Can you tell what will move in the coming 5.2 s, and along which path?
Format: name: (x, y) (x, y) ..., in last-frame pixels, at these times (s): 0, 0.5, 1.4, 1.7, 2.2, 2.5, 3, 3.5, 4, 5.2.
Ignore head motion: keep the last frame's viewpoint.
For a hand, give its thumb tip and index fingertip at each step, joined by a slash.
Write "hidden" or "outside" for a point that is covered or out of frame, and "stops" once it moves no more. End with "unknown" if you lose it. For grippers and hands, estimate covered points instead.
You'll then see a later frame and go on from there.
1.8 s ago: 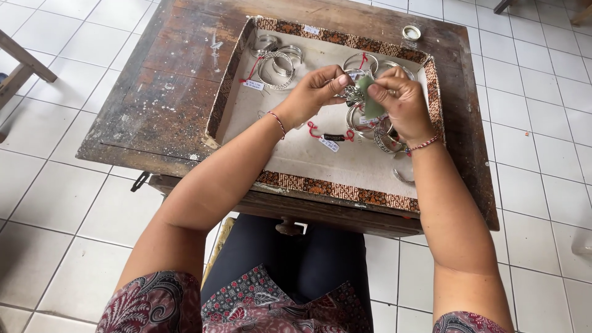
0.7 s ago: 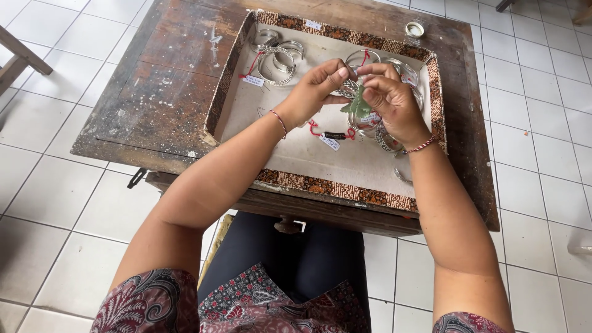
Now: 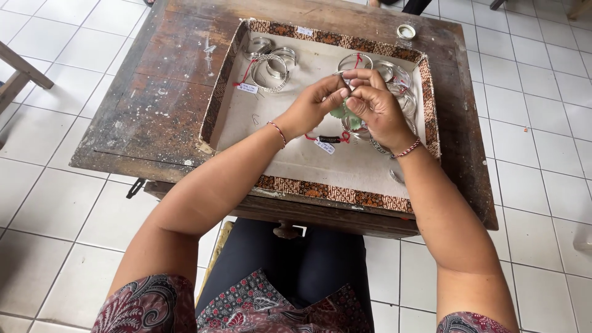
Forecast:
ornate silver bracelet: (348, 87) (346, 86) (346, 86) (345, 87) (342, 85) (346, 102) (342, 95) (345, 94) (340, 86) (347, 88)
left hand: (346, 89)/(341, 98) (340, 82)/(339, 93) (339, 82)/(346, 90) (339, 76)/(347, 82) (334, 70)/(344, 76) (353, 89)/(358, 97) (342, 79)/(350, 88) (343, 77)/(346, 91) (332, 67)/(342, 81) (343, 81)/(343, 94)

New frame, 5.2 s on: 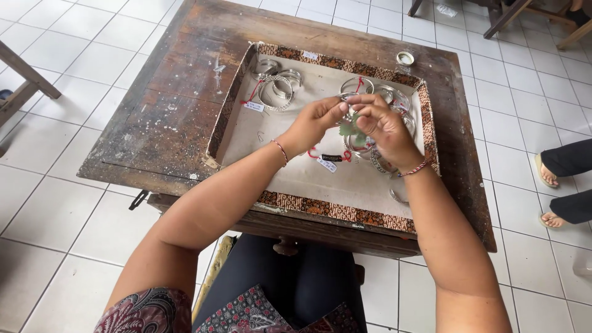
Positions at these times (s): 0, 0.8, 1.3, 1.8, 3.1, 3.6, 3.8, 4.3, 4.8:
ornate silver bracelet: (349, 112) (345, 116) (346, 115) (348, 118) (350, 134) (346, 133) (349, 133) (350, 134) (342, 139)
green polishing cloth: (352, 130) (352, 126) (354, 132) (363, 130) (364, 133) (361, 131) (361, 128) (361, 127) (358, 134)
left hand: (344, 105)/(345, 117) (342, 99)/(346, 110) (343, 102)/(351, 108) (345, 103)/(348, 114) (349, 111)/(357, 114) (349, 115)/(343, 127) (357, 125)/(346, 135) (355, 116)/(347, 129) (353, 116)/(344, 132)

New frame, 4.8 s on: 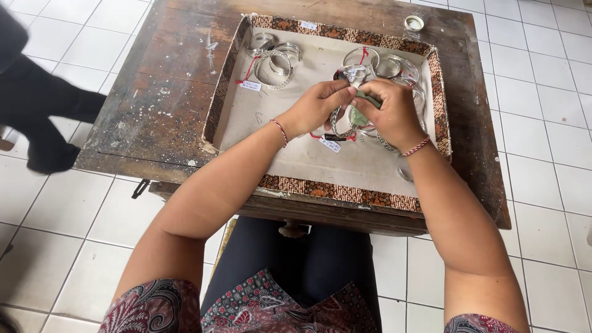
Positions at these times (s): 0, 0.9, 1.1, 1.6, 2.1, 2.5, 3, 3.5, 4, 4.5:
ornate silver bracelet: (345, 115) (352, 104) (353, 102) (353, 96) (351, 94) (348, 92) (356, 87) stops
green polishing cloth: (362, 109) (368, 111) (366, 107) (380, 85) (369, 81) (356, 89) (351, 104) (351, 103) (354, 105) (356, 105)
left hand: (356, 89)/(347, 107) (347, 80)/(354, 91) (346, 79)/(353, 81) (348, 80)/(351, 93) (345, 81)/(341, 92) (347, 81)/(351, 84) (352, 90)/(352, 98) (351, 89)/(349, 98) (351, 89)/(353, 97) (349, 82)/(349, 95)
right hand: (351, 96)/(356, 99) (363, 85)/(365, 101) (359, 95)/(364, 103) (390, 66)/(386, 73) (393, 74)/(385, 68) (367, 83)/(361, 94) (358, 98)/(360, 110) (358, 96)/(360, 110) stops

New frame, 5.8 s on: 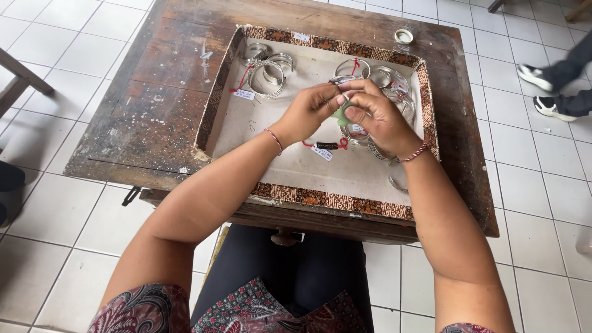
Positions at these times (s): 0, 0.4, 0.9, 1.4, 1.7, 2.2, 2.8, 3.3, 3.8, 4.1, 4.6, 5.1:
left hand: (343, 96)/(337, 109) (345, 100)/(340, 110) (342, 96)/(338, 105) (343, 98)/(339, 109) (337, 82)/(334, 99) (339, 87)/(332, 104) (345, 96)/(333, 113) (343, 93)/(334, 111) (343, 93)/(332, 112) (341, 94)/(329, 112) (344, 94)/(334, 111) (347, 95)/(336, 115)

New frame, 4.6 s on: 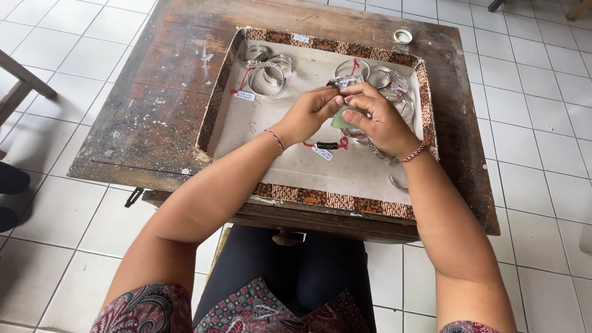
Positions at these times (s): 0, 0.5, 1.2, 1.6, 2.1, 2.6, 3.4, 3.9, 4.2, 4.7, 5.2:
green polishing cloth: (343, 118) (347, 118) (364, 109) (355, 116) (353, 123) (353, 123) (360, 118) (364, 110) (362, 112) (358, 119) (358, 118)
left hand: (344, 95)/(335, 112) (347, 96)/(336, 116) (335, 84)/(344, 97) (349, 100)/(343, 119) (348, 106)/(338, 122) (348, 107)/(335, 126) (342, 87)/(348, 98) (341, 93)/(342, 114) (341, 90)/(351, 99) (347, 108)/(346, 110) (337, 111)/(348, 108)
right hand: (343, 110)/(349, 118) (347, 109)/(350, 119) (365, 98)/(363, 110) (351, 107)/(353, 119) (349, 115)/(350, 124) (350, 114)/(352, 124) (358, 108)/(359, 117) (363, 98)/(364, 111) (359, 102)/(361, 114) (349, 106)/(358, 113) (348, 106)/(356, 114)

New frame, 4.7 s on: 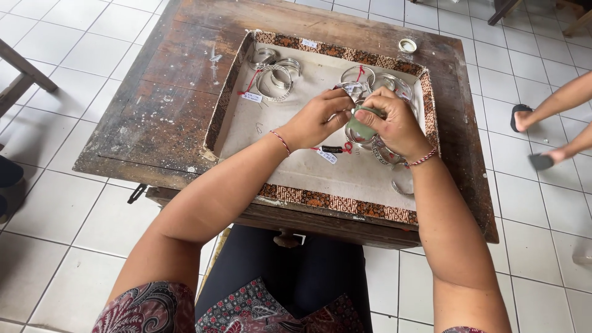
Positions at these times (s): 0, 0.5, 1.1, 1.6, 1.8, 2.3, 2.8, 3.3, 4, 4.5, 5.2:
ornate silver bracelet: (355, 108) (352, 111) (351, 113) (357, 112) (355, 116) (363, 118) (353, 109) (349, 108) (345, 105) (338, 106) (351, 105)
green polishing cloth: (363, 124) (362, 123) (361, 126) (369, 117) (369, 116) (375, 106) (355, 104) (358, 108) (353, 114) (360, 101) (381, 103)
left hand: (352, 113)/(351, 115) (342, 115)/(353, 113) (342, 114)/(353, 117) (353, 116)/(353, 119) (353, 114)/(349, 120) (354, 117)/(349, 127) (350, 107)/(350, 114) (350, 103)/(346, 112) (351, 103)/(349, 110) (348, 97)/(341, 111) (345, 94)/(342, 107)
right hand: (354, 111)/(362, 118) (353, 111)/(360, 119) (356, 111)/(364, 122) (362, 101)/(371, 119) (374, 94)/(372, 114) (377, 87)/(384, 88) (358, 105)/(366, 107) (358, 105)/(363, 93) (357, 106)/(356, 101) (387, 89)/(382, 87) (391, 94)/(383, 87)

